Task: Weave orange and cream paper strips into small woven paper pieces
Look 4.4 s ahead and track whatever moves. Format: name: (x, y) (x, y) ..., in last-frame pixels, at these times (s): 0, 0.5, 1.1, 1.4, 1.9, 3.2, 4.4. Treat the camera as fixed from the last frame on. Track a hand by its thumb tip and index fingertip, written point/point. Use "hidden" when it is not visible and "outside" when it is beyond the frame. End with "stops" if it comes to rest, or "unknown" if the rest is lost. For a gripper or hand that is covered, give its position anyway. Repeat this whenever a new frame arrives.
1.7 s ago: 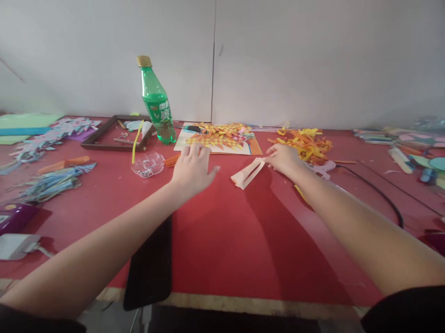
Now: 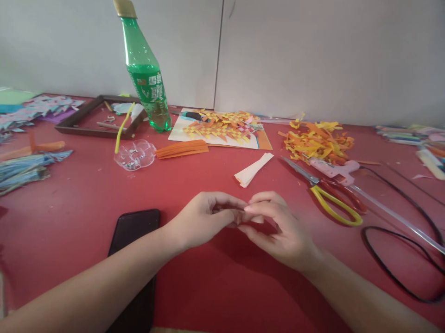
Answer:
cream paper strip: (243, 216) (245, 208) (240, 202) (245, 202) (243, 197) (242, 218) (239, 225)
left hand: (243, 212)/(249, 214) (240, 207)/(241, 201) (240, 201)/(233, 195) (238, 199)/(234, 196) (233, 191)/(230, 185) (232, 209)/(232, 214) (228, 191)/(226, 189)
right hand: (246, 222)/(244, 212) (261, 212)/(261, 192) (251, 207)/(254, 205) (256, 205)/(257, 201) (256, 201)/(262, 198) (250, 194)/(241, 184) (272, 187)/(277, 183)

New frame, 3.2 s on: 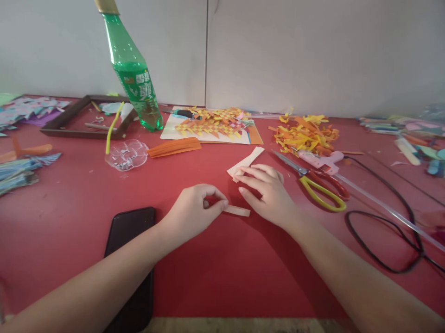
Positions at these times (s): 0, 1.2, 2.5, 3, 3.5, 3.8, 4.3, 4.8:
cream paper strip: hidden (243, 184) (245, 201) (233, 199) (238, 195) (235, 190) stops
left hand: (225, 202)/(226, 207) (220, 185)/(218, 184) (227, 189)/(226, 185) (228, 199)/(238, 193) (230, 192)/(231, 186) (228, 187)/(227, 180) (226, 184)/(224, 179) (224, 182)/(223, 180)
right hand: (242, 188)/(234, 179) (262, 179)/(266, 175) (260, 201)/(247, 216) (240, 205)/(252, 207) (243, 201)/(247, 198) (250, 190)/(253, 189) (249, 189)/(254, 188) (246, 189)/(246, 188)

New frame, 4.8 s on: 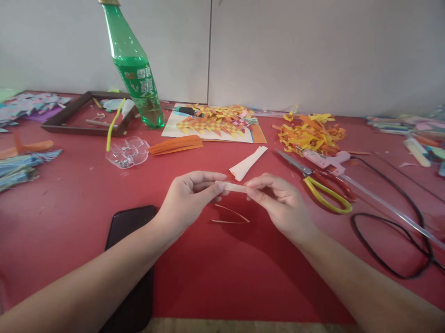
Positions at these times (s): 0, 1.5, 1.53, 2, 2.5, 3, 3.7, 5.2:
cream paper strip: (236, 188) (235, 222) stops
cream paper strip: hidden (235, 196) (236, 196) (242, 202) (225, 212) (235, 200) (240, 189) (237, 186)
left hand: (227, 182)/(225, 179) (232, 201)/(228, 180) (232, 201)/(228, 187) (232, 197)/(232, 197) (239, 206)/(238, 203) (247, 212)/(245, 194) (230, 186)/(224, 171) (227, 184)/(222, 179)
right hand: (248, 189)/(248, 188) (254, 207)/(244, 199) (255, 205)/(246, 197) (253, 204)/(253, 198) (247, 214)/(233, 207) (250, 200)/(248, 199) (260, 187)/(261, 185) (255, 186)/(257, 183)

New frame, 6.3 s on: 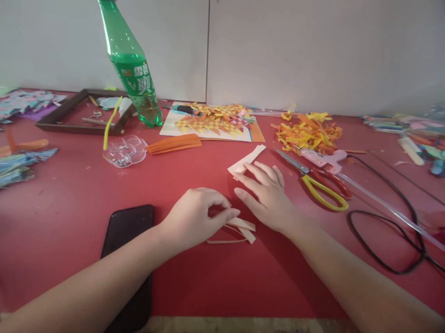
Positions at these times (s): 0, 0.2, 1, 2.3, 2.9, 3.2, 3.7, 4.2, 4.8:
cream paper strip: hidden (243, 170) (248, 190) (235, 192) (236, 192) (238, 193) (238, 185) (244, 228) (243, 227)
left hand: (238, 211)/(233, 219) (232, 197)/(227, 206) (231, 189)/(226, 191) (232, 194)/(228, 188) (233, 194)/(231, 181) (232, 194)/(230, 184) (227, 186)/(223, 180) (236, 219)/(236, 218) (230, 192)/(228, 195)
right hand: (236, 191)/(233, 176) (253, 185)/(245, 175) (260, 189)/(270, 183) (248, 194)/(253, 193) (247, 194)/(253, 192) (247, 194)/(252, 191) (255, 184)/(262, 183) (250, 179)/(244, 174) (254, 181)/(246, 171)

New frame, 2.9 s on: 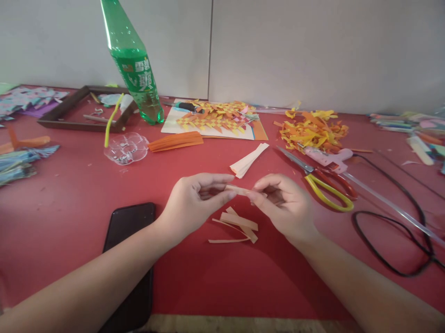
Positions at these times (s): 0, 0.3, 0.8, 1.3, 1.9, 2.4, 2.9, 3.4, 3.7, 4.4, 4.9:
cream paper strip: (239, 191) (241, 191) (240, 184) (247, 227) stops
cream paper strip: hidden hidden hidden hidden (249, 165) (256, 178) (264, 187) (248, 196) (238, 189) (236, 196) (238, 199)
left hand: (236, 193)/(233, 180) (235, 193)/(233, 182) (229, 184)/(225, 179) (239, 219)/(238, 217) (232, 191)/(231, 194) (239, 202)/(233, 186) (251, 228)/(247, 194) (230, 192)/(231, 187) (228, 191)/(230, 178) (232, 197)/(236, 181) (245, 208)/(245, 195)
right hand: (250, 192)/(256, 191) (250, 193)/(255, 190) (258, 183)/(265, 182) (253, 178)/(246, 172) (257, 179)/(249, 169) (260, 190)/(264, 176) (269, 181)/(277, 180) (254, 202)/(260, 199) (247, 204)/(244, 202) (245, 199)/(248, 195) (243, 202)/(248, 198)

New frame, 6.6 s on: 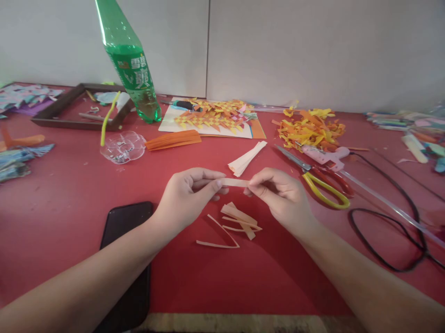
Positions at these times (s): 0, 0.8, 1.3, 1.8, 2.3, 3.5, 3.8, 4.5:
cream paper strip: (236, 182) (240, 235) stops
cream paper strip: hidden (246, 163) (255, 183) (243, 179) (252, 179) (239, 196) (231, 198) (234, 193)
left hand: (227, 180)/(224, 179) (236, 196)/(232, 196) (241, 205)/(235, 179) (224, 183)/(224, 187) (239, 200)/(232, 180) (227, 178)/(228, 173) (238, 196)/(236, 175) (236, 191)/(234, 181)
right hand: (249, 182)/(251, 186) (253, 176)/(246, 163) (261, 177)/(271, 174) (257, 174)/(264, 167) (269, 169)/(274, 173) (246, 197)/(249, 187) (236, 206)/(254, 199) (235, 206)/(241, 194)

